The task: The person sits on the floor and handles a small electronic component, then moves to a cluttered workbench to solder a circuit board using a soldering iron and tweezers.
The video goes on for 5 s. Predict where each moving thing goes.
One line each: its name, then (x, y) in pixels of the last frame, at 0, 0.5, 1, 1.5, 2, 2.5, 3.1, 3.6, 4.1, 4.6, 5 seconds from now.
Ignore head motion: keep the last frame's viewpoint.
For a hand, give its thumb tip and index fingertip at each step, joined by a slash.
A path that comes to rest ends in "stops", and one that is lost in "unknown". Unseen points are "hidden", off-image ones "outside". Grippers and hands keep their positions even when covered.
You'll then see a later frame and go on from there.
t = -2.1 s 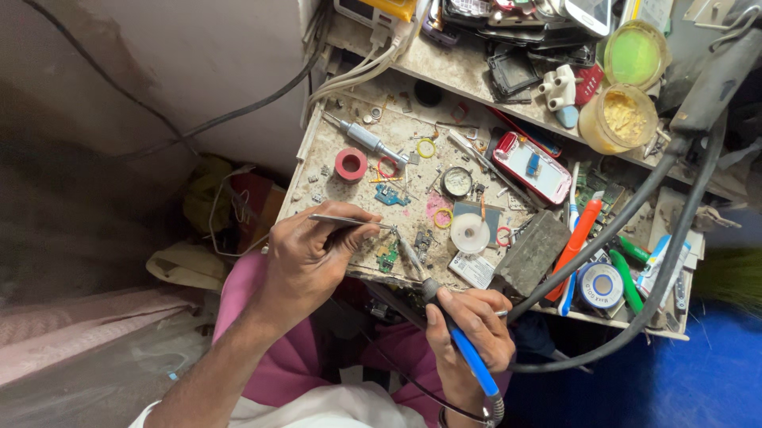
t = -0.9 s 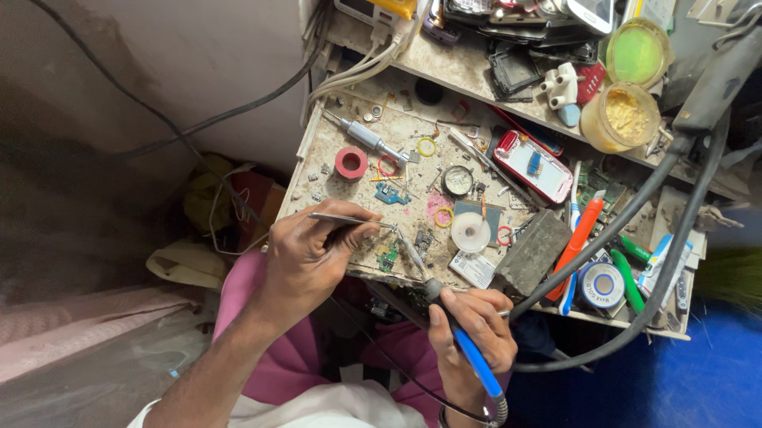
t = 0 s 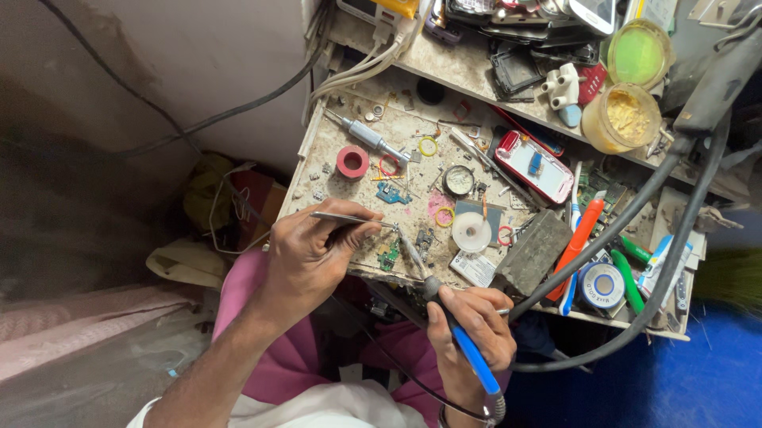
blue-handled soldering iron: (454, 326) (453, 325) (453, 324) (460, 326) (461, 326) (458, 325) (460, 325) (459, 325) (463, 325) (471, 317) (473, 318)
metal tweezers: (350, 219) (350, 220) (350, 219) (351, 219) (353, 217) (355, 219) (356, 219) (355, 218) (355, 217) (362, 208) (364, 210)
right hand: (430, 302)/(444, 291) (430, 302)/(445, 290) (430, 300)/(445, 288) (437, 301)/(451, 288) (437, 301)/(451, 288) (435, 300)/(449, 287) (437, 301)/(451, 288) (435, 300)/(449, 287) (438, 301)/(452, 288) (447, 295)/(462, 280) (447, 294)/(462, 281)

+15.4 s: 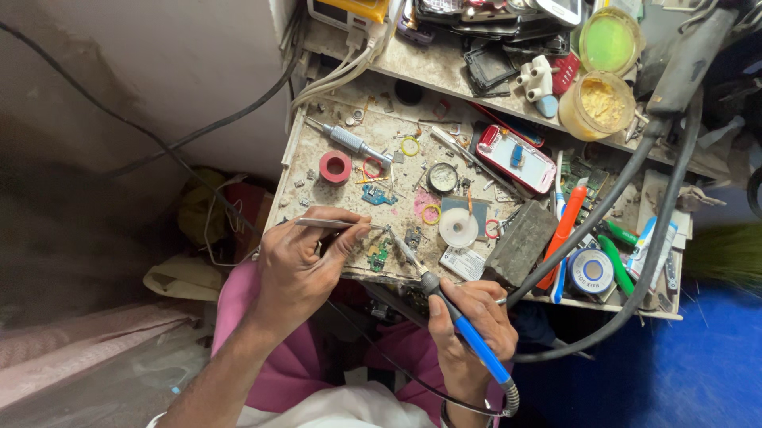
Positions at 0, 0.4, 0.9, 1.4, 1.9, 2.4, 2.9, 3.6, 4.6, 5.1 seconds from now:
blue-handled soldering iron: (460, 320) (459, 320) (462, 320) (460, 320) (462, 322) (460, 321) (461, 322) (461, 323) (478, 333) (533, 390)
metal tweezers: (337, 224) (337, 224) (342, 225) (341, 226) (342, 226) (342, 227) (344, 227) (342, 228) (354, 249) (366, 326)
left hand: (363, 230)/(358, 223) (362, 231)/(357, 223) (363, 231)/(358, 223) (364, 231)/(359, 223) (364, 231)/(358, 223) (364, 231)/(359, 223) (365, 232)/(359, 224) (365, 233)/(359, 225) (364, 232)/(357, 223) (381, 223)/(369, 184)
right hand: (433, 295)/(447, 281) (433, 295)/(447, 280) (433, 295)/(448, 282) (434, 296)/(448, 281) (434, 295)/(449, 280) (434, 296)/(448, 281) (435, 297)/(449, 282) (434, 296)/(449, 281) (450, 306)/(466, 292) (505, 365)/(533, 345)

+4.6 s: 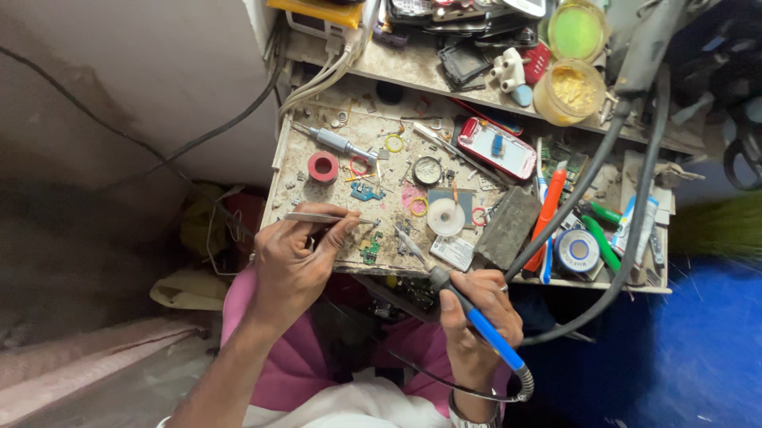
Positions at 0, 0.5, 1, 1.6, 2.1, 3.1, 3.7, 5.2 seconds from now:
blue-handled soldering iron: (470, 311) (525, 360) (579, 387) (539, 356) (510, 345) (468, 261) (447, 255) (447, 259)
metal tweezers: (326, 219) (322, 330) (495, 248) (477, 276) stops
small green circuit board: (371, 250) (371, 250) (371, 250) (371, 250) (371, 250) (373, 243) (395, 241) (398, 249)
left hand: (354, 222)/(347, 214) (367, 210)/(352, 175) (478, 206)/(472, 187) (376, 221)/(367, 222) (374, 214)/(363, 216) (377, 257)/(360, 243) (386, 258)/(385, 246) (387, 259)/(389, 246)
right hand: (442, 288)/(457, 274) (496, 339)/(522, 318) (554, 371)/(579, 348) (511, 334)/(531, 322) (484, 315)/(495, 304) (428, 254)/(457, 228) (410, 254)/(437, 222) (408, 251)/(451, 215)

